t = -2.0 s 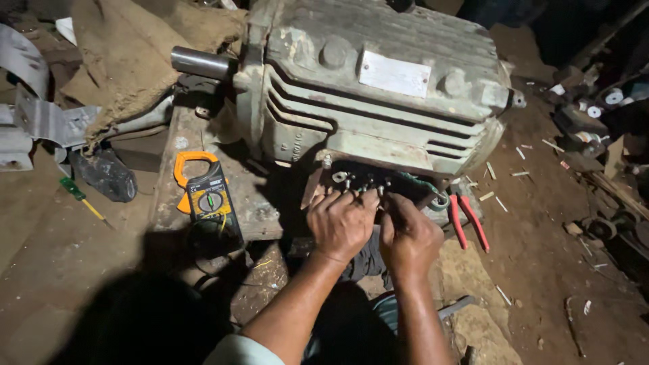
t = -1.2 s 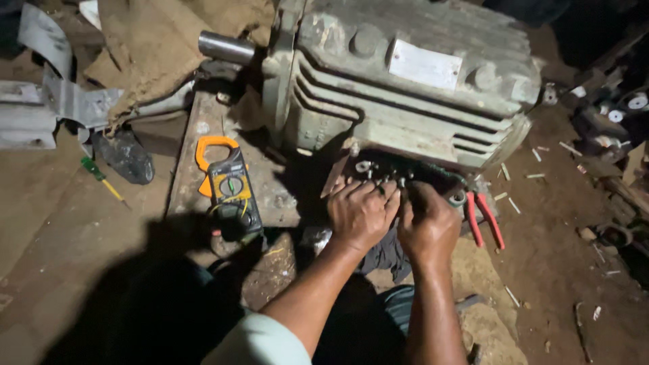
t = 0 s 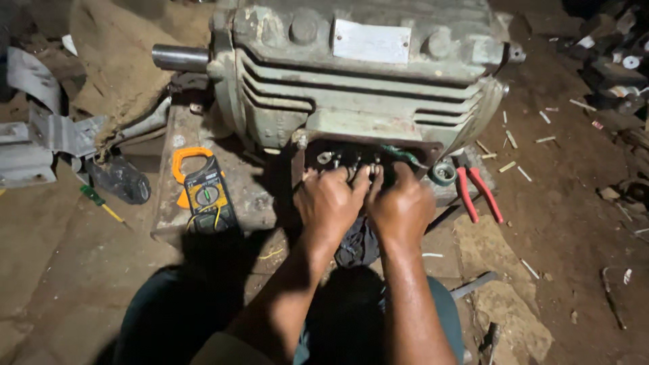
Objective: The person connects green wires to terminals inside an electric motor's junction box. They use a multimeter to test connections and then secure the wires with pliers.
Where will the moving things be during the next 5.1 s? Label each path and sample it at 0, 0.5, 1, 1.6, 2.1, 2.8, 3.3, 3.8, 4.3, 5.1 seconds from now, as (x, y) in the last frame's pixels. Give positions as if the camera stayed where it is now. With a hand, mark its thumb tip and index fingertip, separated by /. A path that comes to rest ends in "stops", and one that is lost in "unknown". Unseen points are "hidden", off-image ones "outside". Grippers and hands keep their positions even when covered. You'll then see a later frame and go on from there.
green wire with ring terminal: (352, 172) (343, 175) (338, 172) (339, 172) (335, 175) (346, 174) stops
left hand: (366, 169)/(346, 185) (344, 182)/(330, 193) (334, 199)/(330, 177) (329, 180)/(322, 179) (332, 181)/(330, 179) (345, 183)/(341, 185) (337, 179)/(336, 182) (337, 172)/(337, 187) (332, 166)/(333, 186) (324, 181)/(326, 175)
right hand: (382, 168)/(392, 168) (378, 172)/(391, 166) (346, 221)/(349, 223) (341, 223)/(342, 224) (348, 198)/(351, 173) (352, 182)/(354, 177) (353, 189)/(357, 175) (352, 187)/(358, 180) (360, 187)/(364, 179) (361, 188)/(363, 182)

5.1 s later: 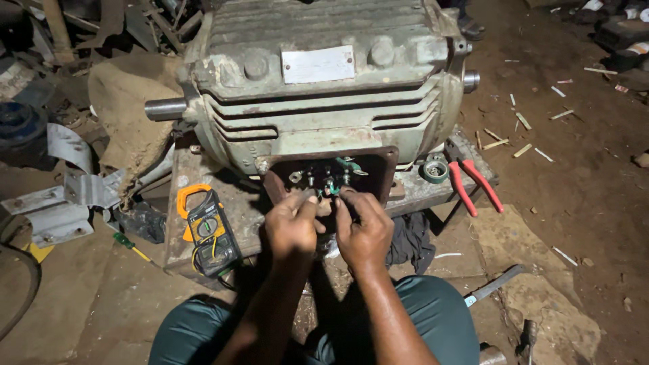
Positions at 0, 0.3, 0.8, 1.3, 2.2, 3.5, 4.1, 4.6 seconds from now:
left hand: (313, 198)/(316, 192) (318, 186)/(328, 188) (322, 179)/(327, 191) (329, 209)/(327, 200) (333, 184)/(326, 187) (332, 202)/(320, 195) (320, 199)/(316, 189) (320, 192)/(318, 189)

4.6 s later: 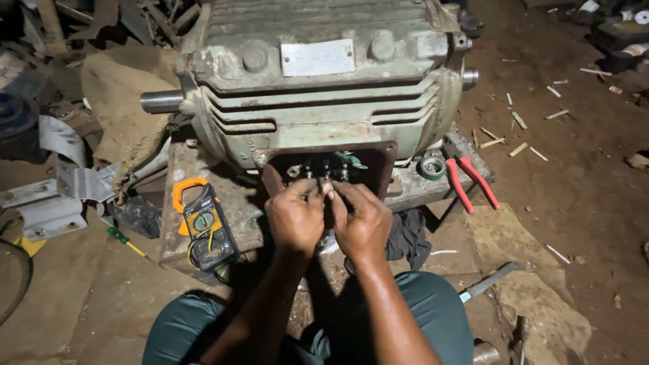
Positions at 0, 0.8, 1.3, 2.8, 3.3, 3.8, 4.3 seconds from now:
left hand: (318, 186)/(316, 184) (316, 171)/(325, 186) (318, 169)/(325, 186) (315, 200)/(313, 184) (321, 195)/(320, 184) (326, 187)/(329, 185) (326, 178)/(326, 191)
right hand: (335, 190)/(336, 184) (332, 197)/(332, 179) (328, 202)/(338, 177) (338, 193)/(342, 181) stops

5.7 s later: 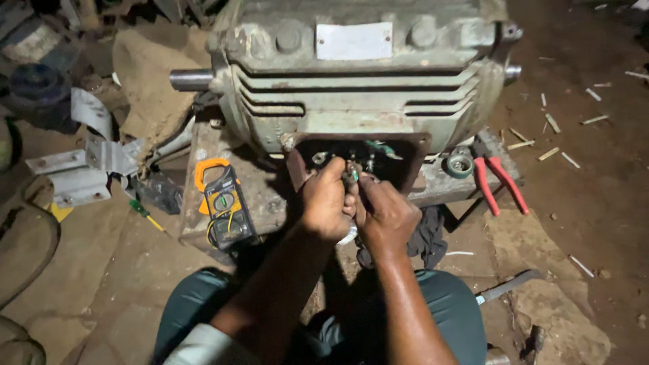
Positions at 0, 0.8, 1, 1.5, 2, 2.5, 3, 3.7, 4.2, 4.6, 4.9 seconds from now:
green wire with ring terminal: (355, 174) (352, 168) (351, 169) (352, 167) (351, 169) (352, 168) stops
left hand: (345, 160)/(353, 174) (359, 186)/(357, 183) (352, 194)/(354, 184) (348, 174)/(345, 178) (351, 176)/(345, 173) (348, 173)/(351, 173) (348, 173)/(344, 176) (349, 167)/(348, 174) (348, 163)/(347, 175) (344, 163)/(344, 175) (333, 187)/(331, 180)
right hand: (356, 188)/(363, 175) (361, 190)/(362, 180) (362, 190)/(363, 181) (356, 180)/(360, 173) (357, 183)/(361, 176) (352, 189)/(357, 171) (353, 190)/(354, 167) (350, 200)/(355, 168) (350, 205)/(350, 170) (347, 204)/(352, 166) (347, 199)/(354, 168)

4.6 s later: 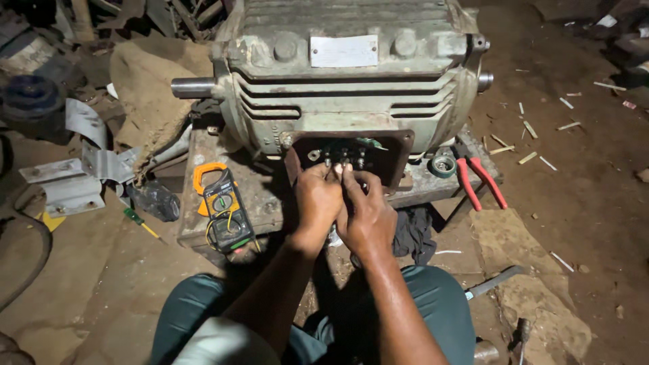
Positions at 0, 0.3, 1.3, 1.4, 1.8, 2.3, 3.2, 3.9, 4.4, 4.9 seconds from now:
green wire with ring terminal: hidden (323, 170) (321, 174) (321, 173) (320, 174) (328, 176) (327, 173) (333, 186) (333, 174) (334, 184)
left hand: (338, 166)/(337, 177) (328, 187)/(325, 181) (313, 186)/(310, 177) (311, 187)/(309, 176) (314, 185)/(316, 179) (314, 190)/(318, 186) (330, 183)/(329, 185) (329, 183)/(324, 200) (319, 188)/(323, 171) (321, 191)/(328, 168)
right hand: (342, 203)/(346, 167) (341, 198)/(347, 168) (338, 202)/(340, 187) (333, 201)/(335, 185) (324, 187)/(323, 172) (323, 186)/(336, 174) (351, 200)/(354, 191) (326, 198)/(342, 176) (352, 190)/(339, 175) (340, 196)/(341, 178)

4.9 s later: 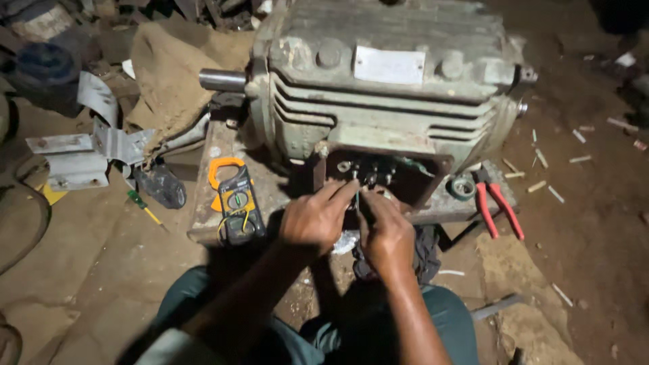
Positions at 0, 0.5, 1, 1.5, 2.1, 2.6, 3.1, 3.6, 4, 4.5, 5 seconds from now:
green wire with ring terminal: (357, 198) (360, 189) (360, 190) (354, 182) hidden hidden hidden hidden hidden hidden hidden
left hand: (343, 203)/(353, 181) (349, 214)/(361, 196) (353, 185)/(353, 187) (352, 183)/(345, 179) (359, 169)/(346, 171) (350, 180)/(341, 185) (351, 179)/(340, 183) (350, 178)/(346, 182) (351, 176)/(348, 182) (359, 179)/(350, 176) (359, 180)/(344, 177)
right hand: (361, 210)/(365, 192) (380, 214)/(378, 205) (372, 216)/(369, 192) (353, 216)/(357, 189) (332, 223)/(351, 200) (331, 235)/(354, 199) (345, 236)/(359, 213) (364, 225)/(371, 199) (360, 213)/(364, 173) (369, 215)/(370, 179) (341, 259)/(346, 241)

